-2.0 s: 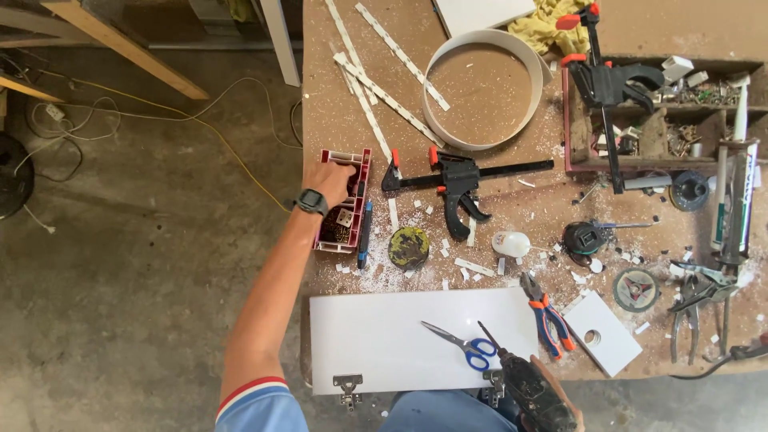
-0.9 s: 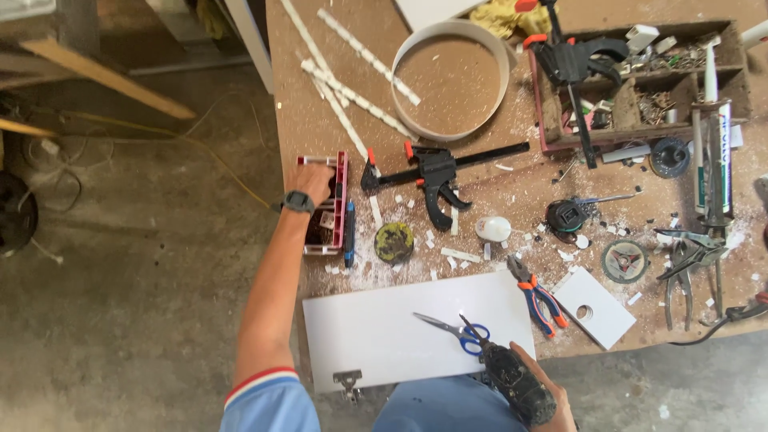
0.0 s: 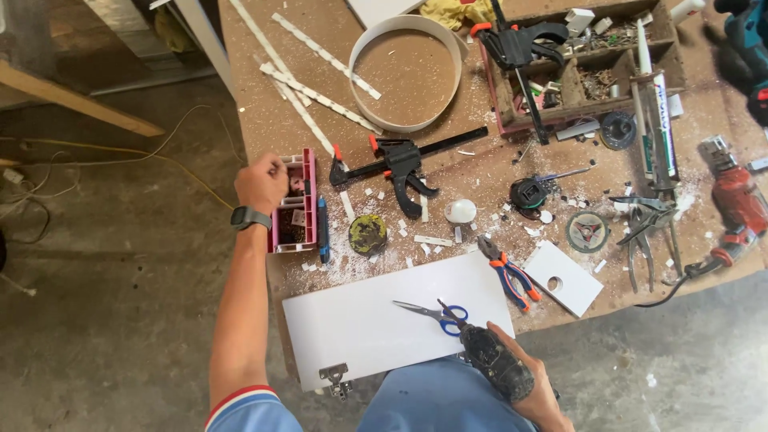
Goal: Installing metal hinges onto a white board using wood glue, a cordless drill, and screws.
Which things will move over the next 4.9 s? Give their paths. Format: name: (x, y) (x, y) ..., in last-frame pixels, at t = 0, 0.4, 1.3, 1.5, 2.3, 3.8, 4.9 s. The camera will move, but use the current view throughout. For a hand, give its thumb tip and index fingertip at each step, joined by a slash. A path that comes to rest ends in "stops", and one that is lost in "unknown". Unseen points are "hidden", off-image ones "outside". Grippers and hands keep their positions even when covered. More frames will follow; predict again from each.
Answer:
black cordless drill: (497, 362) (452, 354) (436, 399) (439, 406) (362, 337) (333, 352) (331, 352)
small screw: hidden (273, 264) (360, 419) (380, 427) (324, 354) hidden hidden
left hand: (282, 173)/(283, 170) (272, 267)/(272, 264) (343, 421)/(356, 414) (368, 424)/(380, 420) (326, 360)/(324, 341) (371, 339)/(376, 346) (370, 339)/(375, 343)
right hand: (490, 376)/(492, 324) (442, 379)/(438, 322) outside/(393, 425) outside (353, 389)/(348, 379) (329, 396)/(294, 394) (331, 392)/(296, 395)

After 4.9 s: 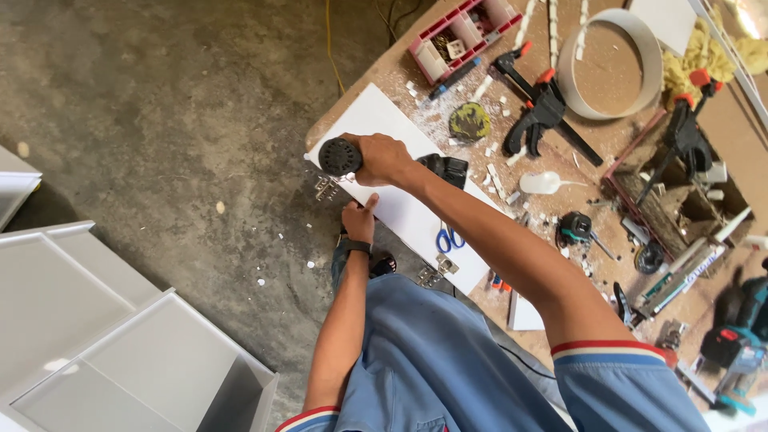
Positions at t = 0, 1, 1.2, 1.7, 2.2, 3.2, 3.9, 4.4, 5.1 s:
black cordless drill: (366, 161) (534, 304) (554, 280) (574, 247) (578, 274) (578, 274) hidden hidden hidden
white board with metal hinges: (406, 202) (425, 195) stops
left hand: (378, 195)/(369, 205) (427, 254)/(434, 229) (446, 281)/(452, 259) (332, 309)/(321, 292) (147, 194)/(158, 196) outside (431, 62)/(441, 62) (443, 95)/(450, 102) (461, 93)/(469, 95)
right hand: (363, 174)/(336, 145) (538, 312)/(569, 270) (554, 285)/(606, 252) (570, 249)/(635, 240) (441, 212)/(473, 206) (347, 11)/(379, 26) (397, 75)/(411, 88) (398, 82)/(419, 85) (397, 90)/(411, 97)

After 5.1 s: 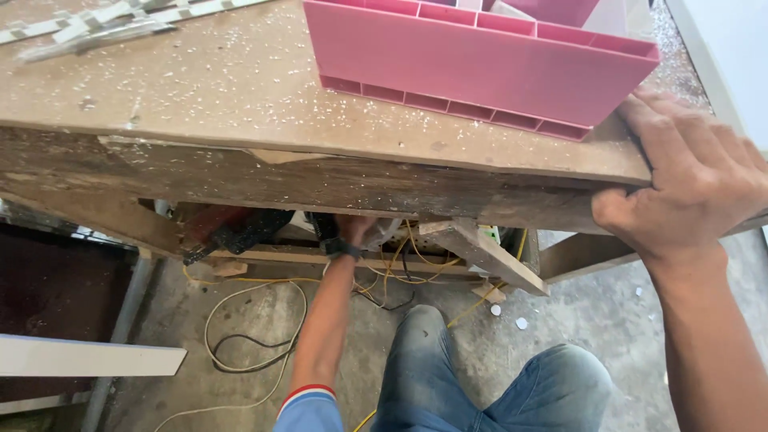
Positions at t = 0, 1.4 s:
left hand: (332, 187)/(323, 178) (324, 208)/(317, 201)
right hand: (613, 170)/(633, 111) (566, 181)/(604, 122)

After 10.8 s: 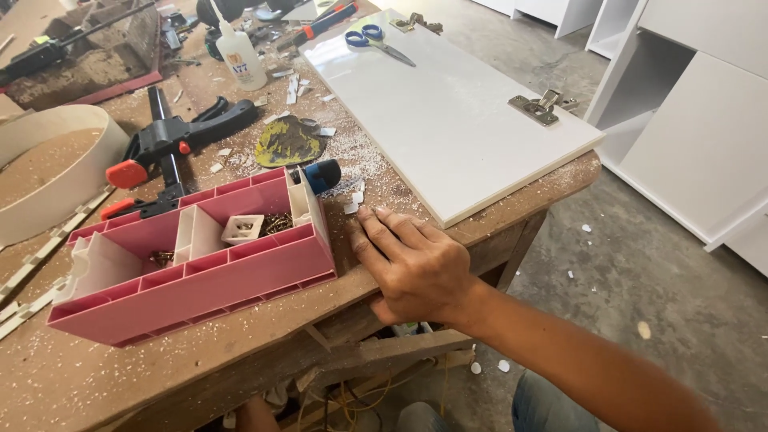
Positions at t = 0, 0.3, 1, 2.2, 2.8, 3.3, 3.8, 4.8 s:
right hand: (381, 279)/(361, 226) (378, 278)/(360, 230) (411, 283)/(371, 220) (456, 328)/(371, 231) (444, 332)/(371, 235) (459, 291)/(398, 239) (731, 79)/(681, 76) (368, 30)/(332, 19)

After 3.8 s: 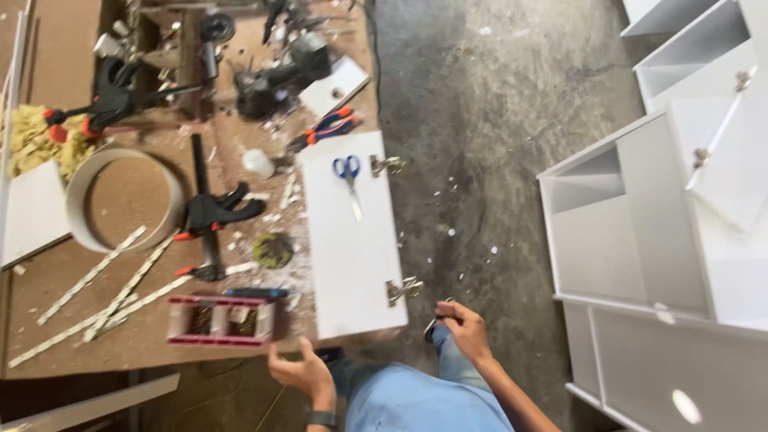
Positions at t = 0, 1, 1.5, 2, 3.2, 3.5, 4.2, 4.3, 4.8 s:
white board with metal hinges: (352, 234) (352, 234) (352, 234) (352, 234) (359, 240) (365, 242) (236, 291) (255, 278) (382, 270)
pink screw organizer box: (222, 320) hidden hidden (390, 185) (498, 97) (510, 89) (482, 92) (469, 94) (352, 107)
orange and blue pliers: (325, 130) (325, 130) (330, 137) (450, 112) (559, 121) (569, 115) (538, 109) (527, 108) (410, 122)
right hand: (447, 318)/(440, 303) (344, 163)/(325, 139) (309, 147)/(303, 136) (411, 90)/(408, 111) (532, 89)/(526, 88) (543, 83)/(537, 82) (506, 84)/(501, 83) (493, 85)/(486, 82) (376, 98)/(370, 91)

